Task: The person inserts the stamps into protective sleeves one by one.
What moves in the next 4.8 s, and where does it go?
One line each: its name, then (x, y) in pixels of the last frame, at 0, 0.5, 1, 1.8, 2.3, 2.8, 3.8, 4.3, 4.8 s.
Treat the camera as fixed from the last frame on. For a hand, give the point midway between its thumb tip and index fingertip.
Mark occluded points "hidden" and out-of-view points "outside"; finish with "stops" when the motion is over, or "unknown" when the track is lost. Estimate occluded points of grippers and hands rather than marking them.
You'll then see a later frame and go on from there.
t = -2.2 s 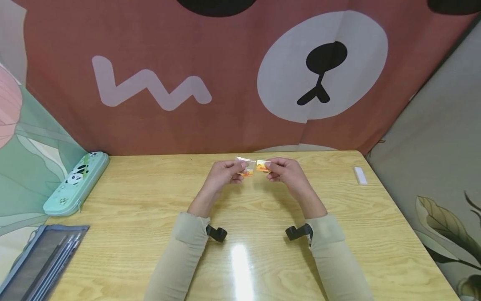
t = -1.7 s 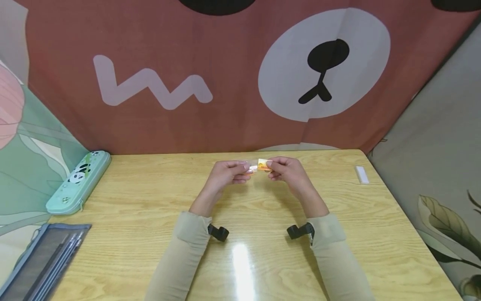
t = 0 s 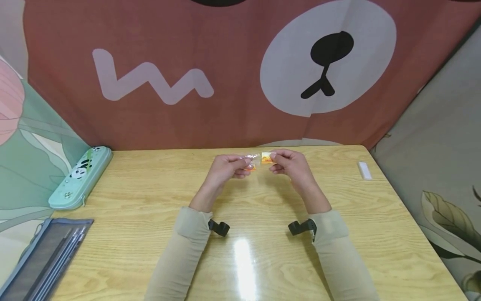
orange and yellow stamp: (268, 158) (267, 156) (264, 156) (264, 162) (266, 164) (263, 164) (262, 161) (259, 163) (257, 163)
right hand: (272, 154) (270, 153) (268, 156) (268, 161) (267, 163) (267, 162) (271, 159) (267, 160) (267, 161)

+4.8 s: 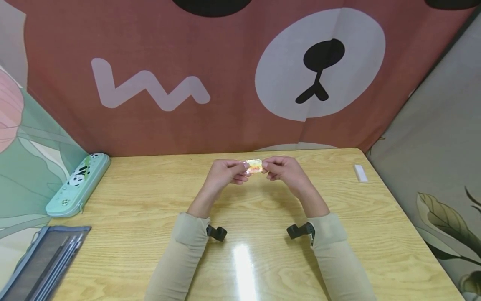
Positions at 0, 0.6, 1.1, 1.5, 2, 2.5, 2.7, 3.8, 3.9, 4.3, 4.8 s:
orange and yellow stamp: (254, 166) (254, 167) (254, 167) (255, 168) (255, 168) (257, 166) (258, 165) (265, 167) (265, 167) (266, 172) (268, 173)
clear plastic stamp sleeve: (253, 166) (252, 167) (253, 167) (255, 168) (254, 168) (255, 166) (256, 165) (264, 167) (265, 167) (266, 172) (268, 173)
left hand: (251, 167) (251, 167) (252, 166) (253, 168) (254, 168) (253, 164) (257, 166) (265, 168) (265, 169) (266, 170) (278, 159)
right hand: (264, 165) (262, 166) (262, 166) (263, 166) (262, 165) (265, 162) (266, 163) (299, 164) (302, 166) (305, 169) (300, 176)

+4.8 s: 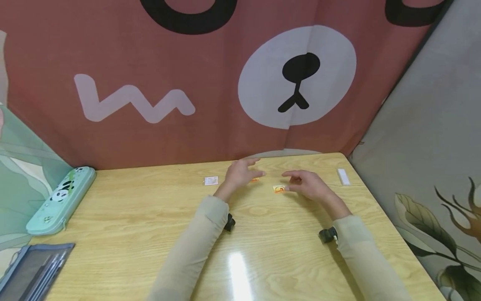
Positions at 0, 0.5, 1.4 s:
left hand: (264, 165) (275, 169) (280, 174)
right hand: (286, 181) (284, 185) (283, 192)

